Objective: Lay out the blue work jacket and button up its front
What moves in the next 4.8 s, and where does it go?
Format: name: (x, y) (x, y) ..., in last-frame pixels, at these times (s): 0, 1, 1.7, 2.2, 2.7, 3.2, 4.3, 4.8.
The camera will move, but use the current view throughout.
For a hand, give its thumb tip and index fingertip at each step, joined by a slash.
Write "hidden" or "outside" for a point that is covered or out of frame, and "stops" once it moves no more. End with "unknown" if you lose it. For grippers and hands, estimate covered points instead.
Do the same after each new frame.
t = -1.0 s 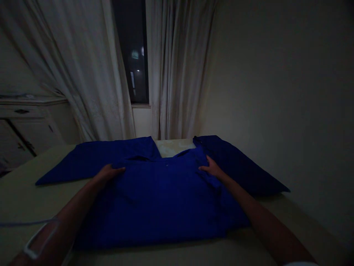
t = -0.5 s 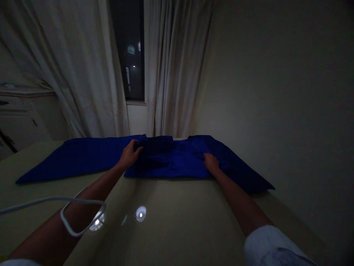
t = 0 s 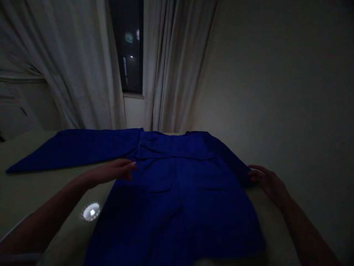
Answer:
blue work jacket with neon stripes: (178, 188) (182, 180) (181, 178) (178, 181) (179, 177) (178, 177) (180, 185) (180, 181)
left hand: (136, 163)/(137, 173) (164, 180)/(165, 169) (163, 132)/(159, 129) (133, 142)/(130, 138) (153, 159)/(152, 153) (153, 159)/(152, 153) (151, 159)/(151, 153) (180, 160)/(180, 161)
right hand: (259, 167)/(247, 166) (242, 155)/(248, 155) (238, 163)/(240, 161) (193, 152)/(193, 151) (171, 141)/(171, 138) (173, 143)/(175, 139) (184, 166)/(182, 162) (184, 161)/(183, 162)

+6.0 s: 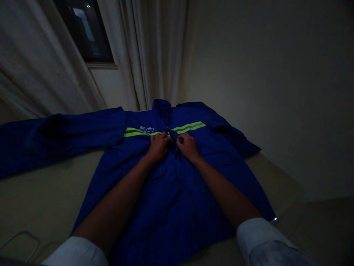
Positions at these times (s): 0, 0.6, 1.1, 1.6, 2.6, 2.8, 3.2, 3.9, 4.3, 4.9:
left hand: (167, 141)/(171, 141) (172, 151)/(177, 147) (173, 164)/(173, 163) (174, 163)/(173, 164) (172, 162)/(174, 163) (173, 164)/(176, 166) (173, 163)/(176, 162) (181, 199)/(179, 193) (178, 193)/(178, 191) (176, 192)/(178, 194)
right hand: (178, 139)/(177, 139) (179, 163)/(179, 163) (180, 160)/(179, 160) (181, 162)/(180, 163) (179, 163)/(178, 163) (182, 159)/(182, 159) (180, 186)/(182, 181) (188, 193)/(187, 189) stops

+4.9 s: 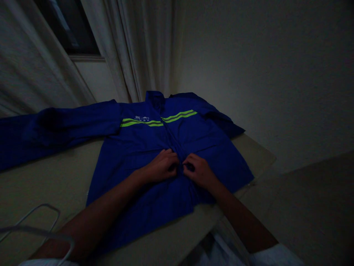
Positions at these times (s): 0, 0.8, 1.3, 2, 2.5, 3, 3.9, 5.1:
left hand: (173, 169)/(175, 169) (179, 164)/(181, 161) (177, 168)/(177, 163) (176, 170)/(178, 170) (178, 171)/(182, 166) (177, 169)/(183, 164) (176, 168)/(180, 165) (180, 165)/(178, 162)
right hand: (185, 167)/(182, 167) (194, 156)/(194, 159) (186, 168)/(181, 161) (184, 166)/(183, 166) (184, 170)/(182, 169) (184, 167)/(182, 168) (181, 168)/(182, 168) (181, 169)/(181, 166)

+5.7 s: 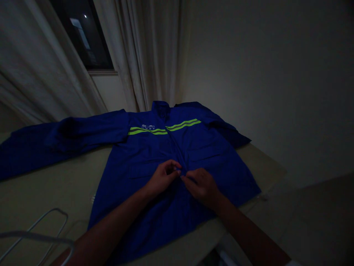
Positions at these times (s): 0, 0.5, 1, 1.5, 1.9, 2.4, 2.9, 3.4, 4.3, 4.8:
left hand: (182, 172)/(180, 169) (175, 168)/(179, 163) (169, 168)/(174, 159) (172, 157)/(175, 154) (173, 157)/(173, 158) (173, 156)/(174, 159) (172, 155)/(174, 154) stops
right hand: (186, 179)/(182, 180) (186, 174)/(184, 175) (174, 163)/(176, 158) (180, 155)/(178, 155) (178, 157)/(175, 156) (179, 157)/(176, 157) (178, 157)/(175, 157) (178, 158)/(178, 160) (177, 157)/(176, 158) (175, 156)/(174, 154)

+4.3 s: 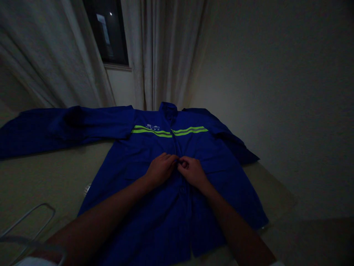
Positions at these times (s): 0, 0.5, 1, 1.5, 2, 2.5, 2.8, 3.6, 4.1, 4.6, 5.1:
left hand: (174, 163)/(178, 161) (172, 162)/(177, 160) (177, 163)/(177, 159) (176, 164)/(175, 157) (176, 162)/(174, 158) (174, 161)/(174, 157) (175, 160)/(175, 158) (176, 160)/(173, 154) (175, 157)/(172, 152) stops

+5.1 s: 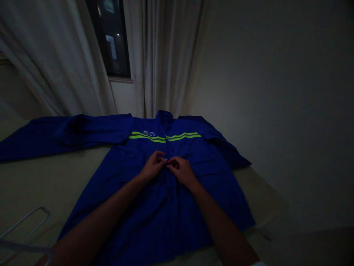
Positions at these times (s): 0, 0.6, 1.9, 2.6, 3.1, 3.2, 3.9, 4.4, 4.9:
left hand: (168, 159)/(165, 156) (165, 164)/(169, 158) (168, 150)/(168, 149) (167, 148)/(166, 149) (166, 148)/(167, 149) (166, 147)/(167, 148) (168, 147)/(170, 148) (167, 146)/(169, 142) (166, 146)/(169, 143)
right hand: (167, 167)/(167, 164) (167, 156)/(169, 157) (174, 150)/(175, 148) (172, 150)/(169, 148) stops

